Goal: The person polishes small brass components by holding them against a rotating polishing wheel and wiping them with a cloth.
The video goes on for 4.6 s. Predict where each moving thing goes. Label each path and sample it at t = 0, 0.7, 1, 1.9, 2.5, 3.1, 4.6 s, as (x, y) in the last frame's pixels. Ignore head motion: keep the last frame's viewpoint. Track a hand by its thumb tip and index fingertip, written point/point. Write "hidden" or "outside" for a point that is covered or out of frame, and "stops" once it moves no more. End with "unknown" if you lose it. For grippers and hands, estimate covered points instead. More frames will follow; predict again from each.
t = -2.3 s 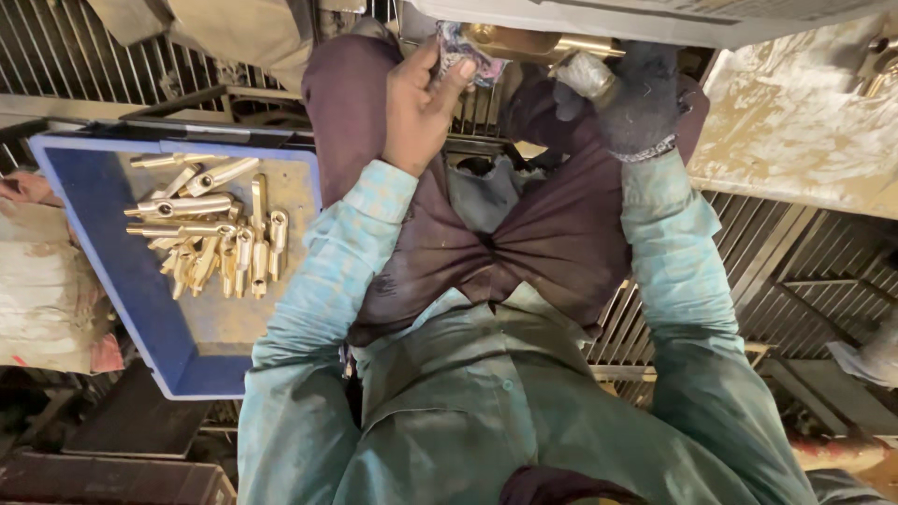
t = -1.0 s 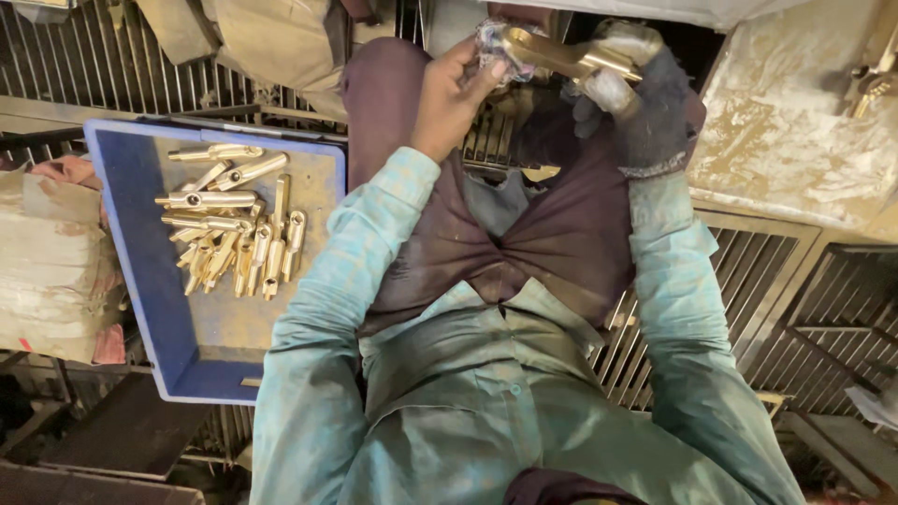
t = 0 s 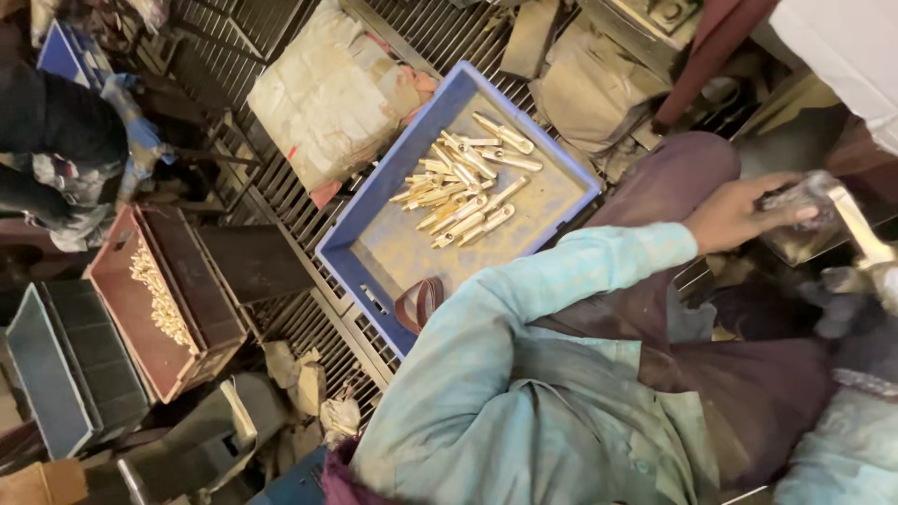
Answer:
patterned wiping cloth: (803, 201) (571, 187) (682, 184) (773, 193) (755, 263) (848, 260) (881, 294)
brass component with hole: (860, 229) (551, 202) hidden hidden hidden hidden hidden
brass component with hole: hidden hidden hidden outside (751, 324) (837, 281) (867, 331)
left hand: (804, 215)/(808, 186) (571, 203)/(568, 176) (679, 202)/(685, 180) (775, 175)/(778, 174) (723, 274)/(730, 249) (844, 263)/(848, 263) (853, 307)/(879, 268)
right hand: (857, 307)/(857, 293) (873, 414)/(878, 388) outside outside (791, 387)/(802, 363) (783, 297)/(795, 287) (794, 345)/(869, 320)

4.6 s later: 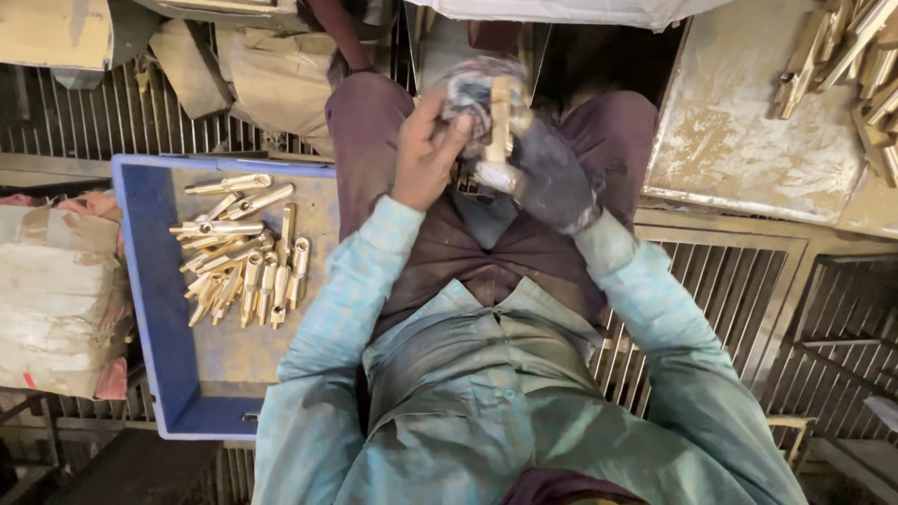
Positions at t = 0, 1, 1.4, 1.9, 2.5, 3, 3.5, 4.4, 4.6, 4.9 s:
patterned wiping cloth: (480, 95) (469, 82) (461, 83) (434, 98) (417, 19) (433, 43) (419, 71) (421, 29) (421, 21) (435, 85)
brass component with hole: (500, 126) (486, 86) (477, 109) (496, 114) (464, 41) (474, 55) (471, 94) (490, 50) (488, 45) (494, 104)
left hand: (472, 119)/(467, 78) (470, 73)/(478, 79) (452, 82)/(464, 79) (443, 113)/(441, 94) (432, 20)/(434, 11) (441, 37)/(430, 29) (420, 102)/(409, 57) (436, 17)/outside (442, 13)/outside (436, 108)/(434, 75)
right hand: (482, 172)/(495, 118) (484, 66)/(463, 80) (488, 120)/(475, 125) (512, 161)/(529, 110) (469, 61)/(466, 59) (473, 55)/(472, 59) (492, 114)/(508, 70) (505, 50)/(495, 57) (508, 61)/(496, 58) (539, 120)/(526, 84)

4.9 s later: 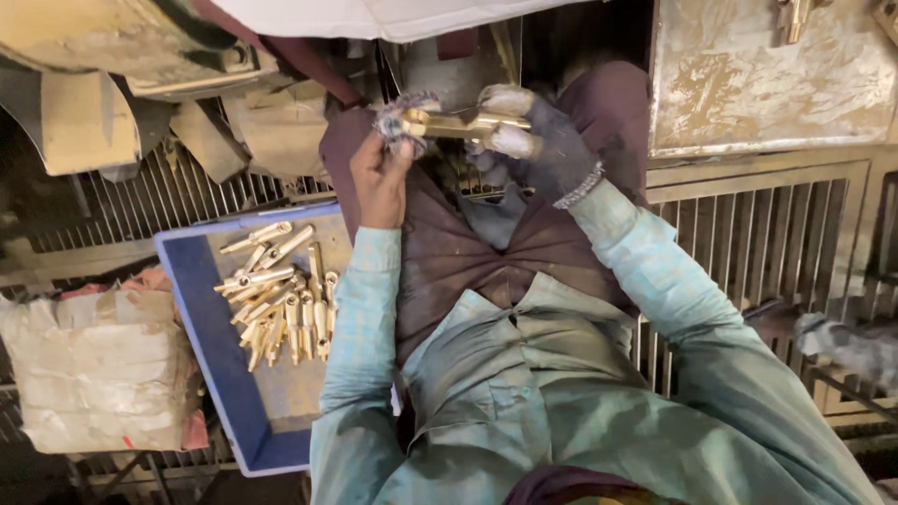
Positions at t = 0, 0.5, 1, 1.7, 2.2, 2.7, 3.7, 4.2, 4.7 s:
patterned wiping cloth: (403, 122) (414, 81) (422, 86) (410, 89) (406, 82) (409, 93) (419, 91) (428, 98) (402, 90)
brass component with hole: (460, 126) (475, 67) (475, 78) (471, 75) (462, 72) (457, 77) (471, 75) (466, 72) (461, 69)
left hand: (408, 143)/(400, 112) (418, 103)/(413, 78) (414, 80)/(417, 79) (419, 104)/(418, 88) (408, 108)/(396, 77) (404, 85)/(408, 83) (418, 96)/(416, 81) (421, 86)/(422, 84) (409, 100)/(403, 83)
right hand: (502, 134)/(485, 99) (506, 77)/(502, 53) (517, 73)/(514, 55) (498, 84)/(503, 63) (483, 91)/(495, 50) (518, 71)/(510, 52) (514, 82)/(520, 51) (534, 77)/(527, 62) (487, 82)/(494, 60)

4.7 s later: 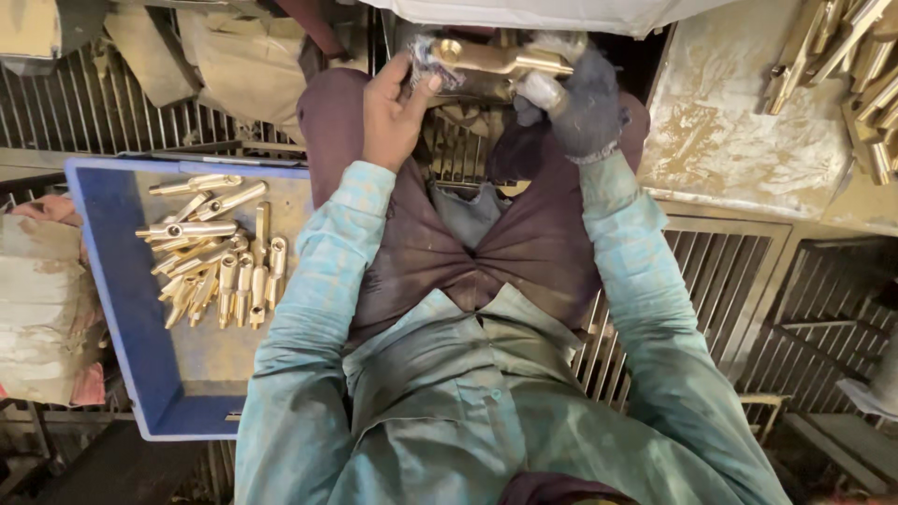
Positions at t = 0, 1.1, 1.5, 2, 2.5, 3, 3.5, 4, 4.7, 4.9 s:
patterned wiping cloth: (432, 63) (426, 66) (462, 120) (440, 100) (430, 69) (432, 65) (448, 69) (456, 62) (466, 59) (482, 73)
brass component with hole: (502, 59) (499, 110) (503, 181) (515, 132) (486, 79) (505, 91) (510, 100) (526, 93) (510, 56) (520, 60)
left hand: (439, 77)/(435, 55) (423, 91)/(423, 57) (439, 152)/(450, 112) (427, 137)/(420, 82) (429, 63)/(430, 54) (433, 71)/(433, 63) (443, 90)/(446, 65) (451, 99)/(453, 65) (463, 56)/(472, 50) (478, 71)/(482, 60)
right hand: (526, 82)/(537, 59) (503, 134)/(525, 89) (485, 251)/(527, 200) (514, 172)/(526, 146) (530, 64)/(541, 52) (531, 87)/(542, 62) (523, 130)/(544, 87) (544, 115)/(552, 80) (552, 65)/(550, 49) (544, 64)/(542, 53)

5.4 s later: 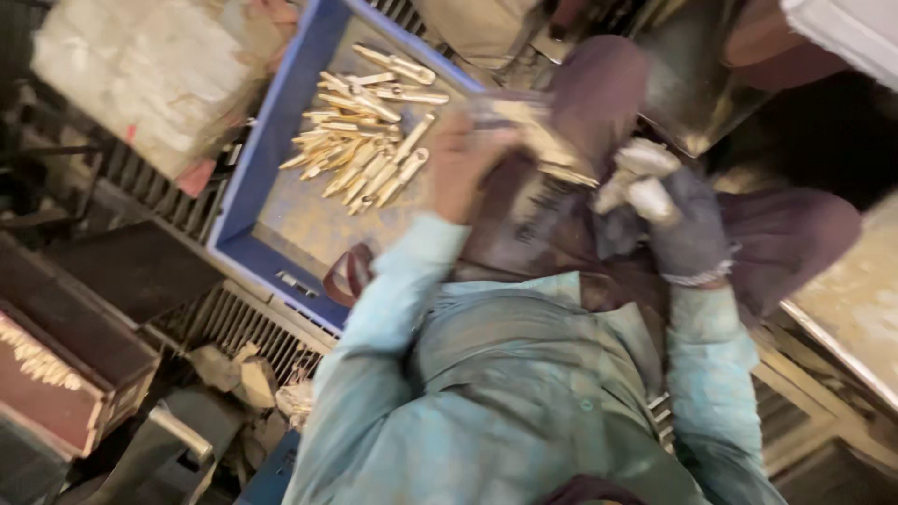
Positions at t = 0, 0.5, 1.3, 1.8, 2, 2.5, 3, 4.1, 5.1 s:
patterned wiping cloth: (498, 118) (399, 159) (588, 86) (647, 142) (639, 134) (676, 93) (671, 89) (713, 111) (657, 70)
brass component with hole: (547, 144) hidden hidden hidden hidden (281, 172) stops
brass component with hole: hidden hidden outside (649, 174) (654, 174) (677, 118) (678, 103) (710, 149) (688, 85)
left hand: (506, 141)/(504, 121) (405, 164)/(386, 156) (569, 85)/(566, 93) (633, 150)/(643, 124) (632, 150)/(638, 115) (673, 90)/(677, 85) (667, 75)/(664, 82) (695, 132)/(700, 92) (665, 62)/(667, 79)
right hand: (640, 188)/(628, 159) outside outside (626, 227)/(657, 182) (639, 233)/(645, 198) (649, 156)/(645, 139) (668, 106)/(650, 109) (663, 194)/(703, 142) (712, 63)/(681, 80)

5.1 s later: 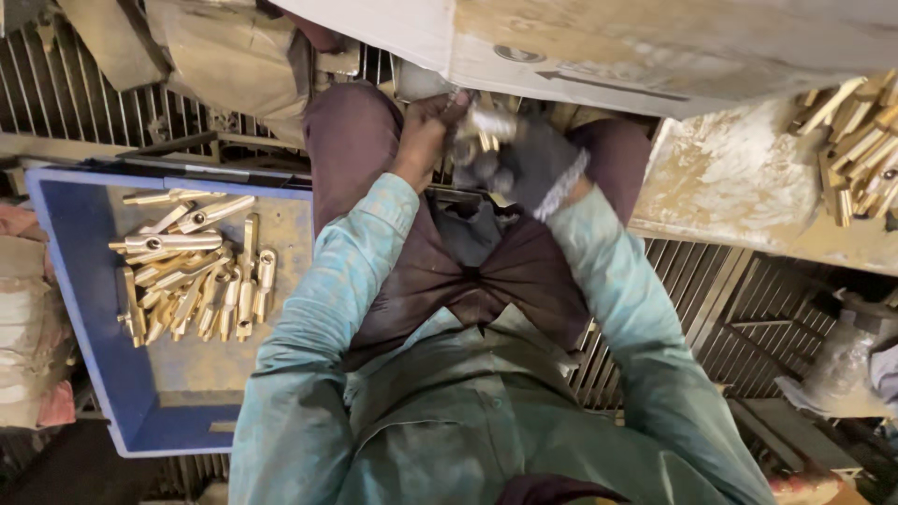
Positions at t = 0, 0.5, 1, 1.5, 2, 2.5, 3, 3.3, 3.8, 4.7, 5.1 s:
patterned wiping cloth: (460, 107) (475, 166) (451, 102) (457, 120) (463, 138) (468, 155) (452, 63) (442, 72) (423, 87) (464, 98) (460, 94)
brass component with hole: (485, 126) (507, 215) (494, 145) (485, 93) (489, 91) (521, 180) (510, 105) (501, 96) (490, 132) (508, 88) (509, 87)
left hand: (462, 100)/(474, 109) (475, 172)/(479, 154) (455, 126)/(452, 91) (441, 56)/(436, 48) (428, 50)/(413, 30) (466, 190)/(455, 134) (467, 66)/(461, 48) (438, 50)/(418, 27) (436, 118)/(421, 83) (463, 89)/(466, 87) (460, 80)/(458, 77)
right hand: (488, 123)/(472, 138) (519, 274)/(493, 234) (513, 205)/(495, 161) (491, 113)/(492, 119) (496, 106)/(488, 103) (555, 217)/(567, 165) (530, 138)/(516, 123) (522, 113)/(508, 106) (524, 183)/(514, 146) (554, 98)/(547, 83) (548, 104)/(553, 79)

